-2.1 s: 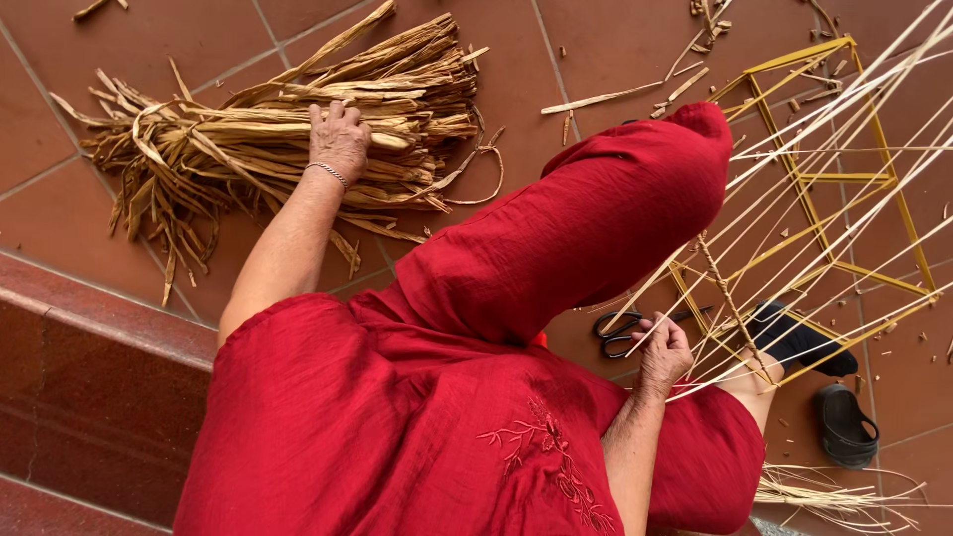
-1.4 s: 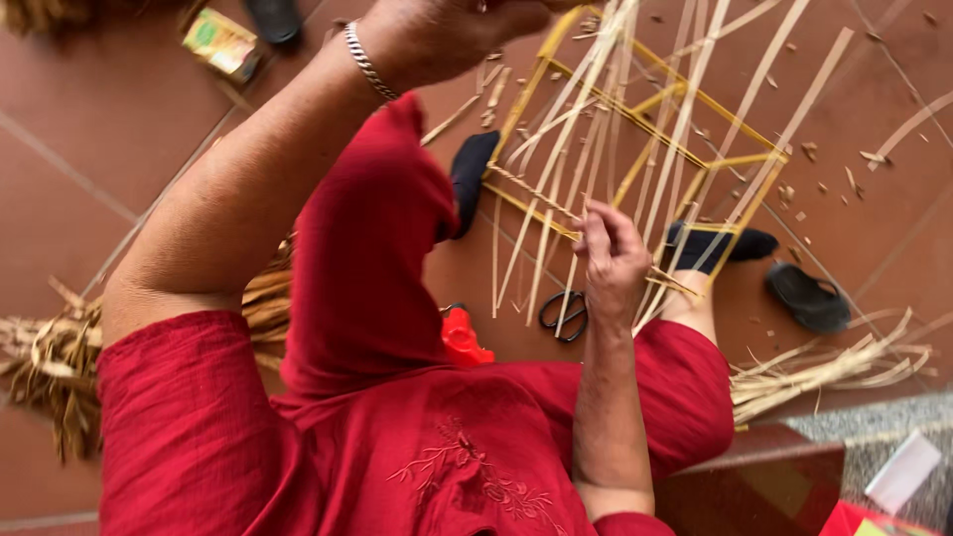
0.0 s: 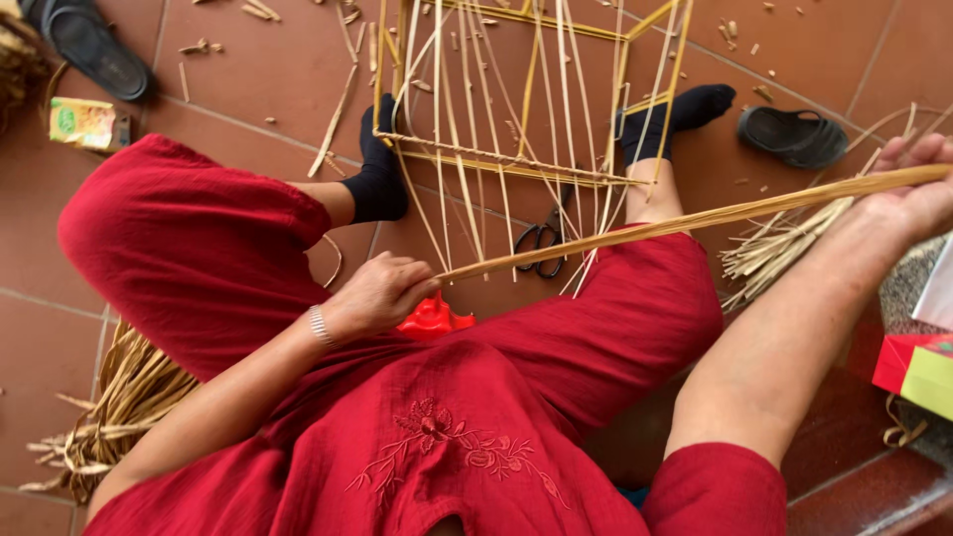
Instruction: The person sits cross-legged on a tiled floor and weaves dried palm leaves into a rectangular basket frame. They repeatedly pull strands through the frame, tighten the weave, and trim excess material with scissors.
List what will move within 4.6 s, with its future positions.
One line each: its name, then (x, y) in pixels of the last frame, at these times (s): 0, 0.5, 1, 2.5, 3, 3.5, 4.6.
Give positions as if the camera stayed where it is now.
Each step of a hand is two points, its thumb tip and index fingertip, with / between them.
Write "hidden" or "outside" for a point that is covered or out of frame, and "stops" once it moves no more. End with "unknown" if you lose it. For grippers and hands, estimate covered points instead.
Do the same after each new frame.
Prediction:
yellow wire basket frame with thin ribs: (529, 82) (529, 82) (552, 45) (554, 58) (554, 67) (555, 58) (548, 54)
dried palm leaf strand: (685, 223) (657, 151) (521, 123) (436, 125) (427, 136) (437, 146) (456, 123)
left hand: (437, 282)/(425, 286) (417, 174)/(407, 162) (393, 78)/(416, 91) (359, 80)/(379, 84) (379, 105)/(372, 97) (393, 126)/(392, 112) (416, 114)/(411, 109)
right hand: outside outside (420, 81)/(429, 83) (465, 123)/(474, 131) (448, 138)/(451, 137) (417, 88)/(432, 83) (430, 99)/(433, 83)

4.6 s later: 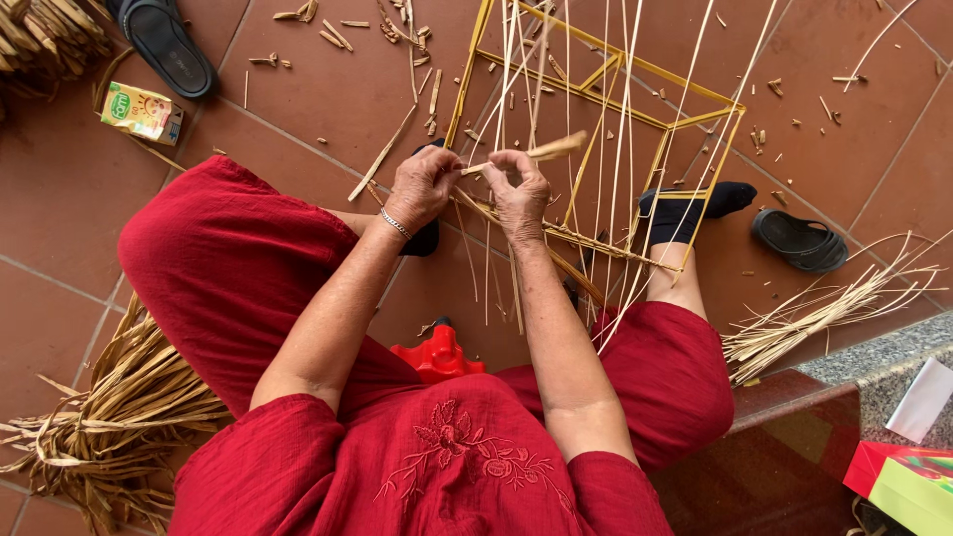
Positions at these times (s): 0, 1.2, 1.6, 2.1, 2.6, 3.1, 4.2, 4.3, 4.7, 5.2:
dried palm leaf strand: (499, 186) (500, 221) (501, 216) (544, 200) (541, 158) (538, 183) (482, 227) (480, 233) (504, 242) (509, 240)
left hand: (462, 169)/(458, 164) (457, 164)/(450, 143) (457, 171)/(456, 166) (458, 172)/(462, 167) (475, 210)/(465, 198) (475, 205)/(473, 170) (476, 194)/(466, 186) (477, 194)/(467, 186) (476, 193)/(469, 165) (472, 201)/(479, 190)
right hand: (480, 161)/(487, 148) (528, 256)/(541, 218) (543, 232)/(546, 243) (602, 208)/(616, 209) (587, 138)/(604, 142) (609, 174)/(619, 169) (487, 222)/(502, 229) (489, 232)/(499, 241) (521, 272)/(538, 250) (544, 239)/(552, 249)

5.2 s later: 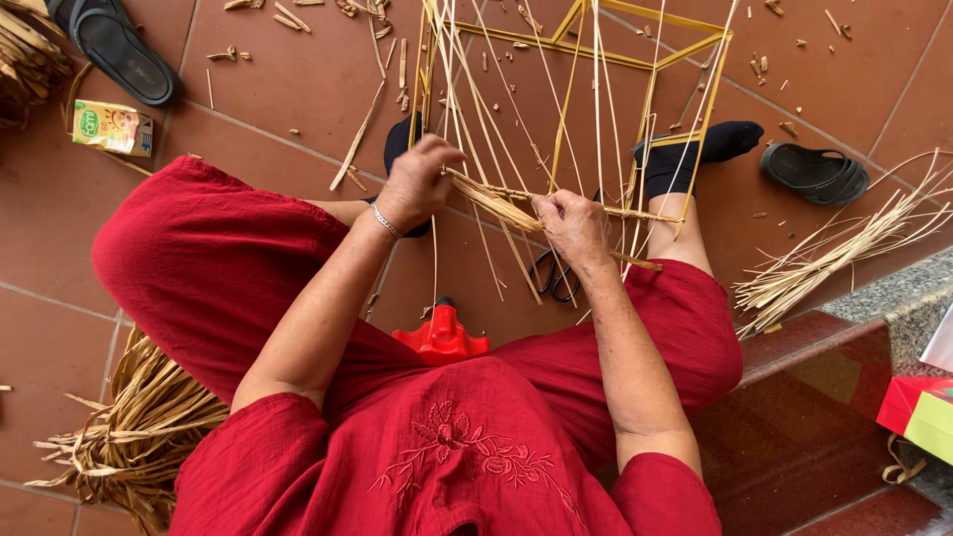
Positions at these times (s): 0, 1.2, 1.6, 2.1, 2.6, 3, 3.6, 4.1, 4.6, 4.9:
dried palm leaf strand: (499, 205) (475, 195) (487, 201) (483, 202) (509, 203) (494, 208) (511, 181) (513, 164) (524, 169) (529, 191)
left hand: (454, 169)/(460, 155) (459, 149)/(452, 146) (464, 177)/(471, 160) (470, 160)/(467, 154) (470, 188)/(478, 177) (469, 200)/(483, 183) (487, 169)/(485, 163) (489, 174)/(484, 164) (503, 203)/(486, 186) (517, 203)/(502, 177)
right hand: (535, 199)/(545, 209) (482, 180)/(473, 169) (491, 165)/(501, 149) (490, 196)/(498, 208) (544, 191)/(544, 184) (493, 159)/(487, 141) (516, 168)/(503, 169) (552, 178)/(545, 153) (562, 158)/(569, 160) (580, 187)/(573, 205)

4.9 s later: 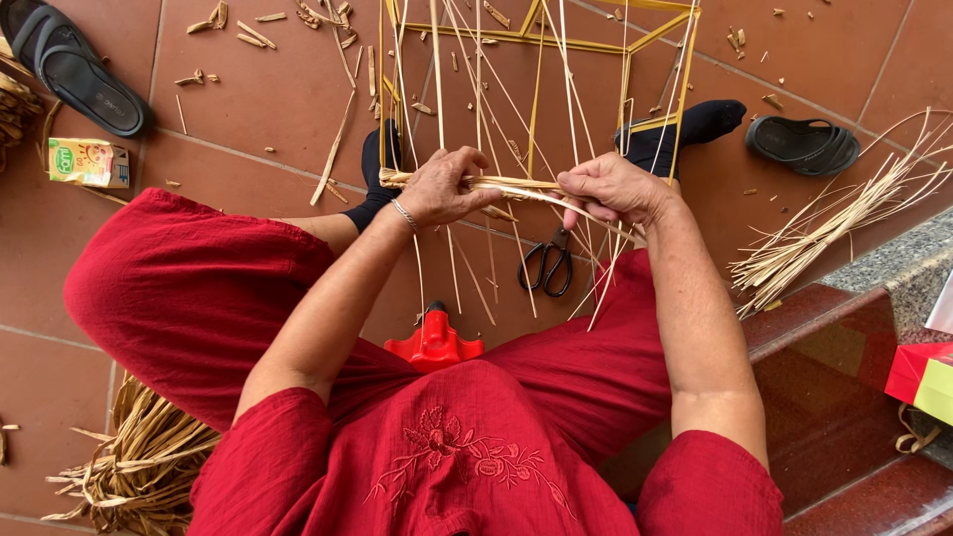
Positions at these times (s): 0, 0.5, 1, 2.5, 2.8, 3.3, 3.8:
dried palm leaf strand: (509, 186) (496, 189) (481, 203) (498, 189) (491, 200) stops
left hand: (499, 199)/(482, 174) (475, 172)/(463, 165) (472, 166)/(463, 152) (490, 187)/(483, 173) (493, 185)/(479, 172) (488, 188)/(482, 177) (495, 170)/(488, 156)
right hand: (560, 177)/(555, 196) (526, 188)/(529, 192) (491, 205)/(508, 217) (505, 165)/(508, 166) (493, 177)/(513, 188) (493, 181)/(503, 179) (501, 186)/(507, 183)

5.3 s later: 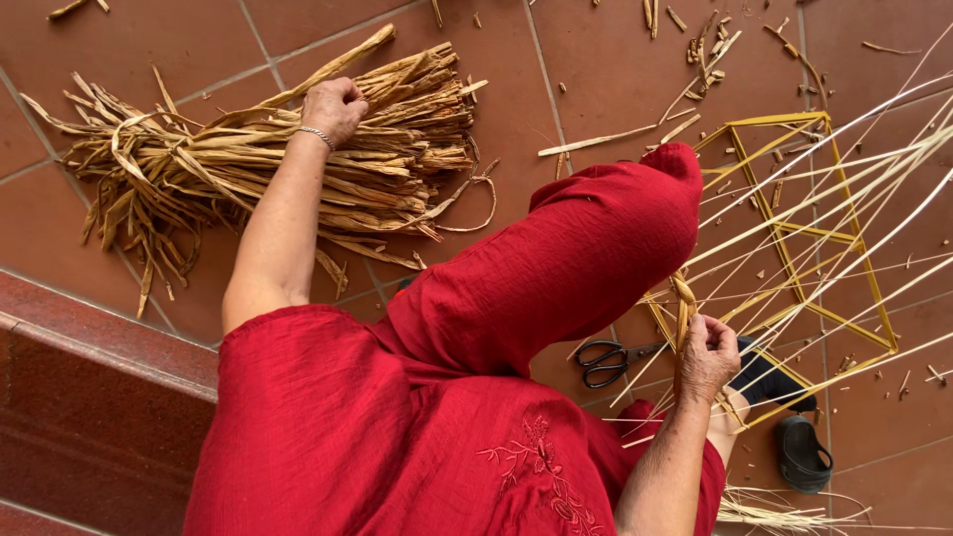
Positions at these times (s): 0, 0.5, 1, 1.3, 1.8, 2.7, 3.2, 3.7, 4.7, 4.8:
yellow wire basket frame with thin ribs: (774, 268) (776, 268) (778, 269) (771, 270) (749, 290) (749, 290) (749, 290) (728, 287) stops
dried palm leaf strand: (685, 302) (686, 302) (686, 305) (680, 292) (658, 299) (658, 299) (658, 299) (648, 309) (648, 321) (649, 321)
dried palm leaf strand: hidden hidden hidden (323, 94) (844, 310) (725, 422) (694, 336) (725, 434) (714, 424) (718, 423)
left hand: (370, 105)/(366, 103) (390, 115)/(386, 103) (388, 135)/(388, 129) (439, 89)/(444, 69) (809, 289)/(839, 258) (617, 318)/(599, 319) (649, 283)/(665, 273) (642, 296)/(646, 292) (644, 292)/(658, 291) (639, 292)/(645, 293)
right hand: (697, 317)/(700, 320) (698, 317)/(700, 321) (698, 317)/(700, 320) (696, 317)/(699, 320) (782, 326)/(777, 298) outside/(871, 530) (927, 535)/(914, 524) (661, 308)/(663, 317) (640, 338)/(665, 326) (647, 347)/(670, 336)

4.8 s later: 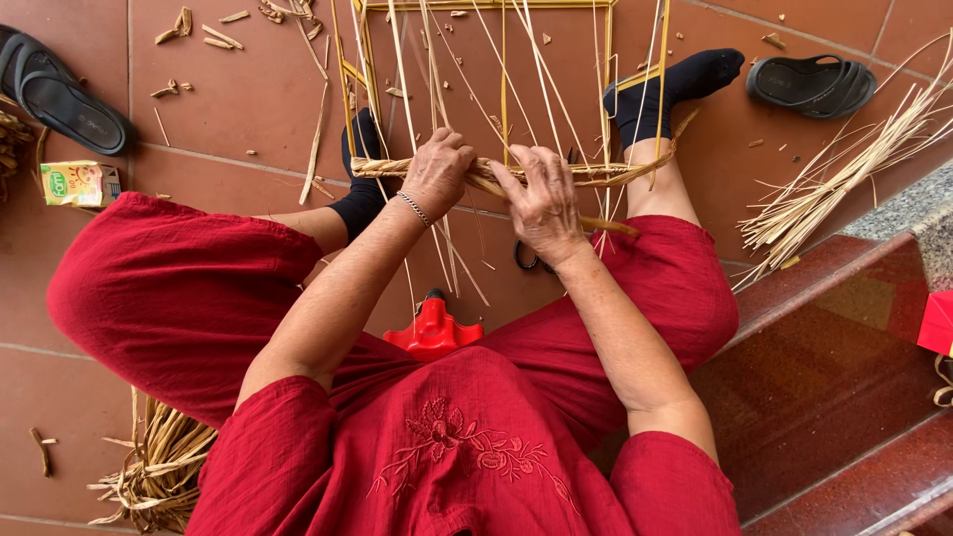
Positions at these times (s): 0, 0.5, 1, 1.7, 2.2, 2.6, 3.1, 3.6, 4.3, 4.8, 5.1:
yellow wire basket frame with thin ribs: (506, 71) (504, 68) (503, 70) (503, 83) (508, 80) (500, 69) (511, 66) (522, 57) (508, 51) (506, 59) (506, 59)
dried palm leaf strand: (479, 179) (475, 126) (466, 124) (503, 160) (494, 177) (491, 169) (434, 156) stops
dried palm leaf strand: (596, 180) (600, 179) (600, 179) (600, 179) (602, 191) (592, 175) (562, 164) (569, 153) (549, 153) (566, 155) (566, 155)
dried palm leaf strand: hidden hidden hidden hidden hidden hidden hidden hidden (262, 162) (421, 175) (587, 178)
left hand: (467, 165)/(471, 159) (469, 149)/(461, 145) (471, 144)/(455, 121) (485, 143)/(483, 141) (484, 154)/(474, 147) (489, 146)/(480, 110) (85, 213)/(70, 204) (190, 315)/(180, 318) (297, 90)/(291, 85) (362, 133)/(350, 138) (359, 147)/(356, 141)
right hand: (506, 195)/(500, 169) (497, 126)/(493, 124) (493, 136)/(484, 134) (498, 143)/(509, 120) (504, 167)/(520, 178) (528, 178)/(546, 187) (587, 168)/(612, 174) (617, 155)/(637, 151) (451, 174)/(449, 162) (516, 127)/(510, 124) (944, 121)/(926, 103)

